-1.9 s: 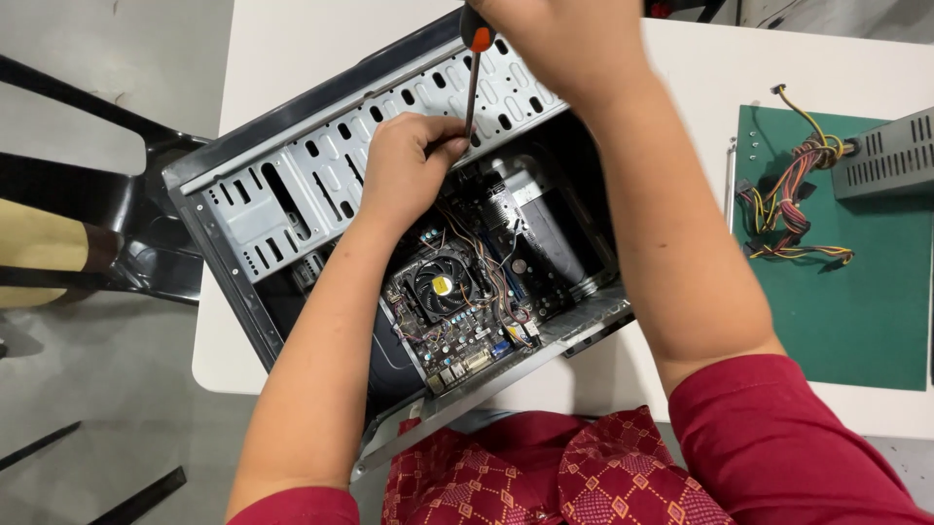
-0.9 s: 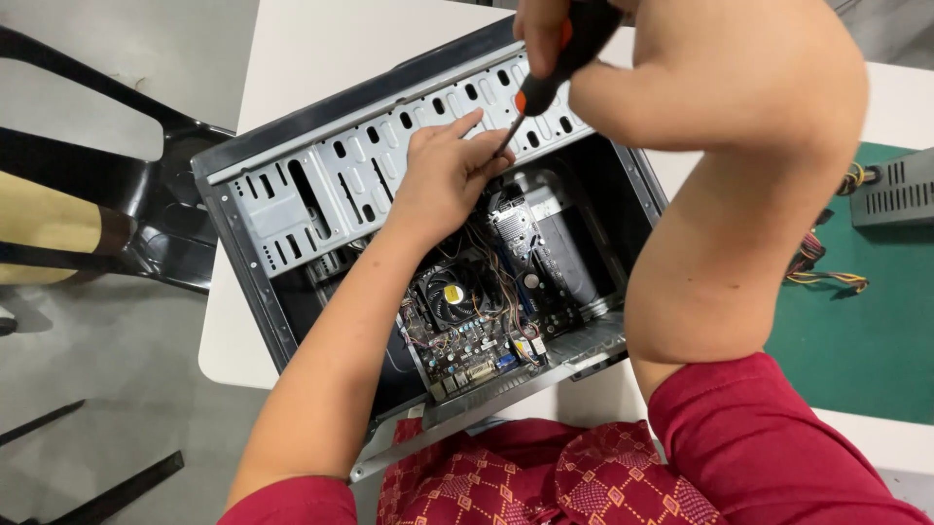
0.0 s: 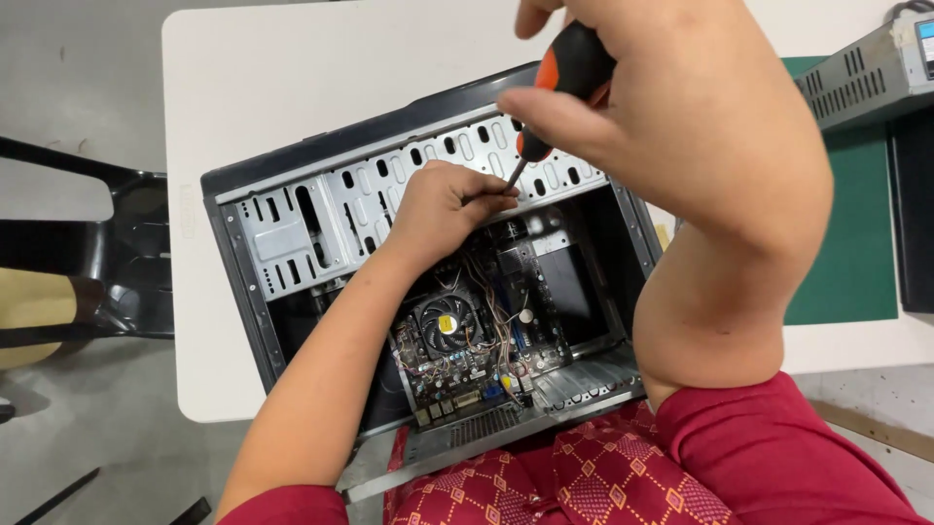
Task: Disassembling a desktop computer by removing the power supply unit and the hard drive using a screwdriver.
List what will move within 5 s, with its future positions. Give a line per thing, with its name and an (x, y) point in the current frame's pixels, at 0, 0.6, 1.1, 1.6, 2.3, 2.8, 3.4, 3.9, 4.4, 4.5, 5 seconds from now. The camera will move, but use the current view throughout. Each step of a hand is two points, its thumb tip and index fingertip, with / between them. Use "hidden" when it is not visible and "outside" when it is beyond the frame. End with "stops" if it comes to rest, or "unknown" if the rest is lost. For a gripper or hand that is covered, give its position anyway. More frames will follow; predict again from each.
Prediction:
orange and black screwdriver: (552, 114) (532, 136) (533, 145) (540, 135) (541, 138) (531, 140) (469, 93) (565, 166) (563, 142) (560, 138) (592, 134)
right hand: (521, 103)/(540, 41) (466, 183)/(504, 117) (543, 145)/(528, 117) (509, 107)/(603, 83) (547, 111)/(560, 61) (531, 118)/(527, 79) (464, 152)/outside (514, 193)/(543, 148) (522, 109)/(577, 35) (526, 104)/(576, 34) (584, 34)/(663, 54)

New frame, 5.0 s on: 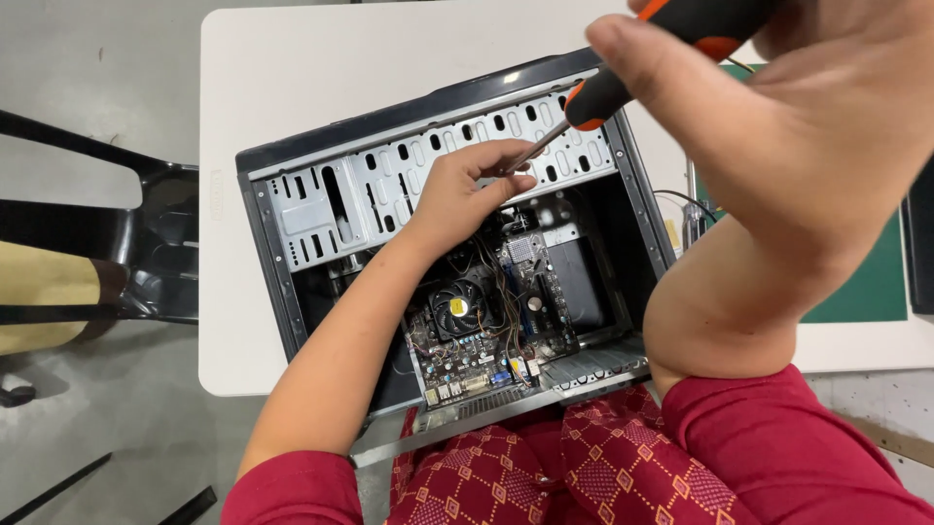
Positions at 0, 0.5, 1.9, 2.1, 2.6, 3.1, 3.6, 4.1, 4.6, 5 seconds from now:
orange and black screwdriver: (606, 90) (779, 117) hidden hidden hidden hidden hidden hidden hidden hidden
left hand: (531, 180)/(541, 155) (536, 180)/(558, 174) (594, 244)/(582, 194) (574, 272)/(574, 224) (532, 263)/(543, 243) (538, 268)/(550, 249) (537, 268)/(546, 252) (460, 209)/(456, 179) (472, 214)/(460, 173) (478, 212)/(462, 171)
right hand: outside/(669, 13) (721, 104)/(696, 69) (707, 99)/(699, 98) (715, 104)/(712, 113) (729, 94)/(729, 94) (671, 123)/(664, 126) (645, 197)/(642, 176) (498, 252)/(526, 251) (477, 217)/(513, 227) (529, 289)/(562, 279)

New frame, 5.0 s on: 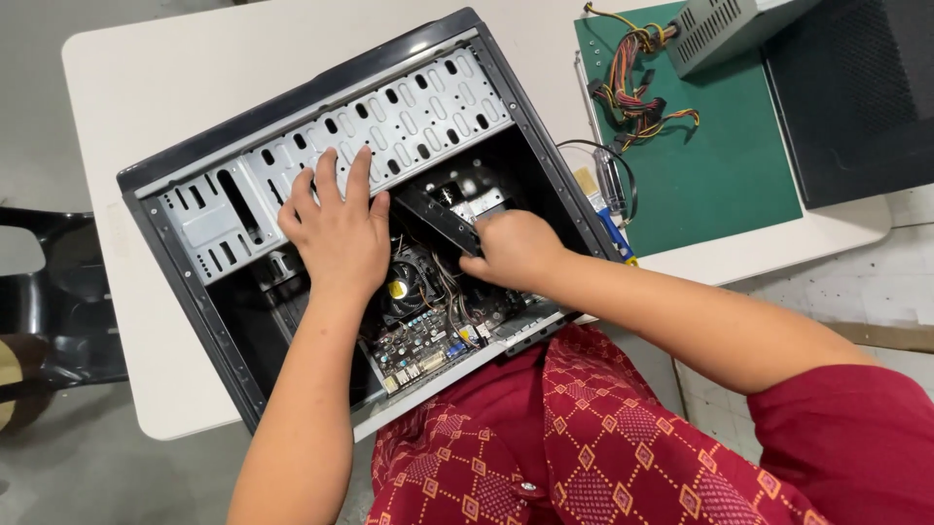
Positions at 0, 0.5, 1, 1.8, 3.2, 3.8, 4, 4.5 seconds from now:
silver hard drive: (441, 222) (507, 221) (574, 69) (477, 150) (661, 20) (661, 39) stops
grey power supply with coloured cables: (730, 26) (730, 26) (730, 26) (730, 26) outside outside stops
left hand: (387, 189)/(363, 152) (344, 184)/(358, 155) (518, 166)/(486, 121) (441, 144)/(431, 112) (641, 12)/(607, 27) (639, 41)/(600, 39) (639, 42)/(603, 27) (581, 60)/(568, 62)
right hand: (458, 257)/(490, 242) (554, 263)/(572, 236) (610, 170)/(628, 187) (523, 262)/(506, 233) (729, 32)/(718, 31) (673, 80)/(688, 66) (661, 84)/(677, 52) (642, 100)/(658, 65)

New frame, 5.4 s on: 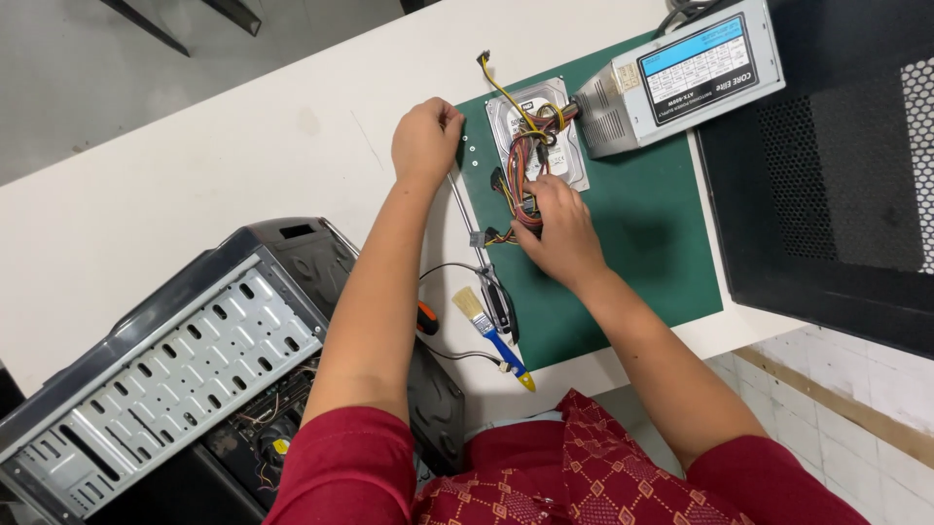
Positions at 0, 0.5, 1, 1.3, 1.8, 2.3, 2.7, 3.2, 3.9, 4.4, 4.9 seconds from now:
small silver screws: (470, 150) (470, 150) (470, 150) (469, 144) (469, 141) (471, 138) (558, 229) (566, 262) (551, 227) (546, 255) (550, 275)
left hand: (458, 121)/(454, 125) (447, 155)/(438, 145) (476, 173)/(461, 123) (473, 153)/(465, 138) (470, 149)/(463, 135) (473, 137)/(472, 135) (555, 234)/(562, 225) (562, 257)/(562, 255) (482, 137)/(483, 131) (462, 146)/(477, 137) (513, 208)/(522, 178)
right hand: (515, 229)/(526, 188) (518, 230)/(521, 191) (521, 231)/(523, 194) (522, 230)/(524, 194) (525, 230)/(523, 196) (520, 235)/(521, 196) (568, 208)/(559, 229) (554, 222)/(561, 249) (597, 184)/(533, 191) (562, 230)/(528, 227) (562, 250)/(538, 246)

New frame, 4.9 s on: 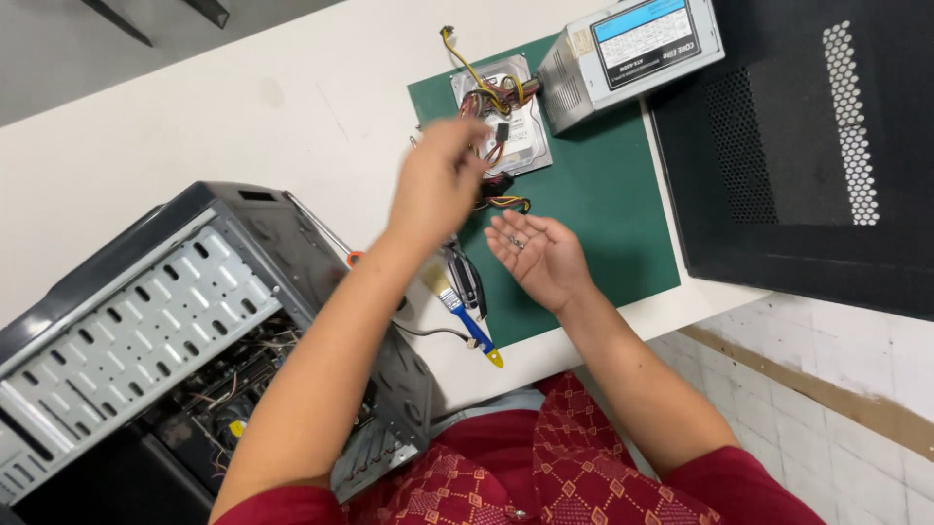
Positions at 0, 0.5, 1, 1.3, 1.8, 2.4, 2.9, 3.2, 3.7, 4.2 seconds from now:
open black computer case: (197, 382) (197, 382) (197, 382) (192, 388) (192, 386) (189, 395) (182, 392) (180, 396) (190, 405) (191, 400)
small silver screws: (517, 244) (503, 275) (513, 272) (482, 291) (317, 453) (319, 437) (311, 444) hidden hidden hidden
left hand: (477, 168)/(486, 137) (430, 362)/(435, 350) (73, 403)/(65, 388) (74, 394)/(65, 381) (74, 397)/(72, 382) (71, 399)/(67, 386) (65, 397)/(70, 381) outside/(15, 371) outside outside
right hand: (527, 218)/(505, 214) (490, 251)/(476, 240) (510, 266)/(501, 230) (489, 275)/(469, 252) (319, 428)/(310, 446) (313, 408)/(290, 418) (310, 413)/(287, 442) (336, 329)/(368, 364) (417, 180)/(410, 162) (483, 157)/(469, 146)

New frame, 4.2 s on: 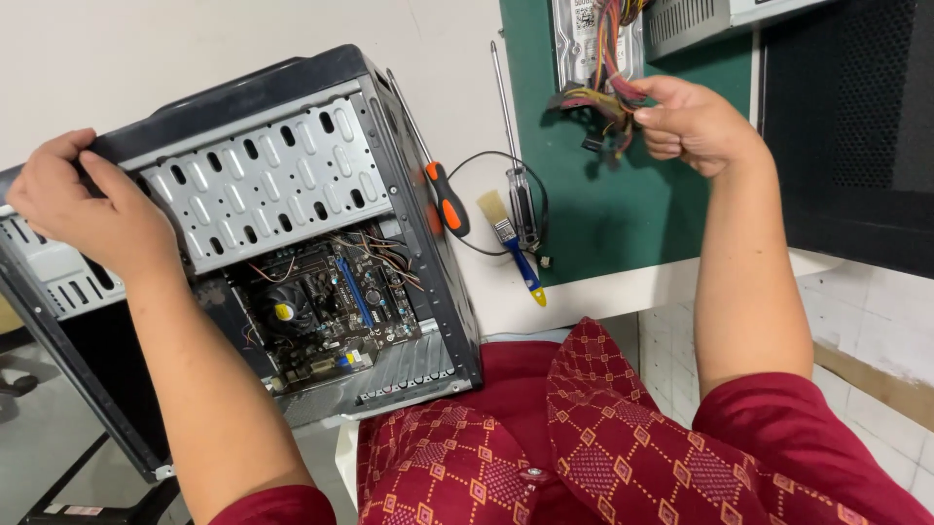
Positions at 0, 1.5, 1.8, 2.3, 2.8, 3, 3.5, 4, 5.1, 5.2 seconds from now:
long screwdriver with clear dark handle: (515, 166) (515, 166) (515, 166) (515, 166) (515, 166) (515, 166) (520, 158) (526, 162) (539, 169) (540, 170)
right hand: (634, 116)/(620, 99) (644, 64)/(622, 65) (654, 63)/(635, 67) (667, 87)/(664, 68) (666, 82)/(658, 57) (674, 75)/(668, 57) (519, 133)/(526, 137) (531, 143)/(525, 140) (531, 128)/(526, 130) (522, 129)/(522, 128)

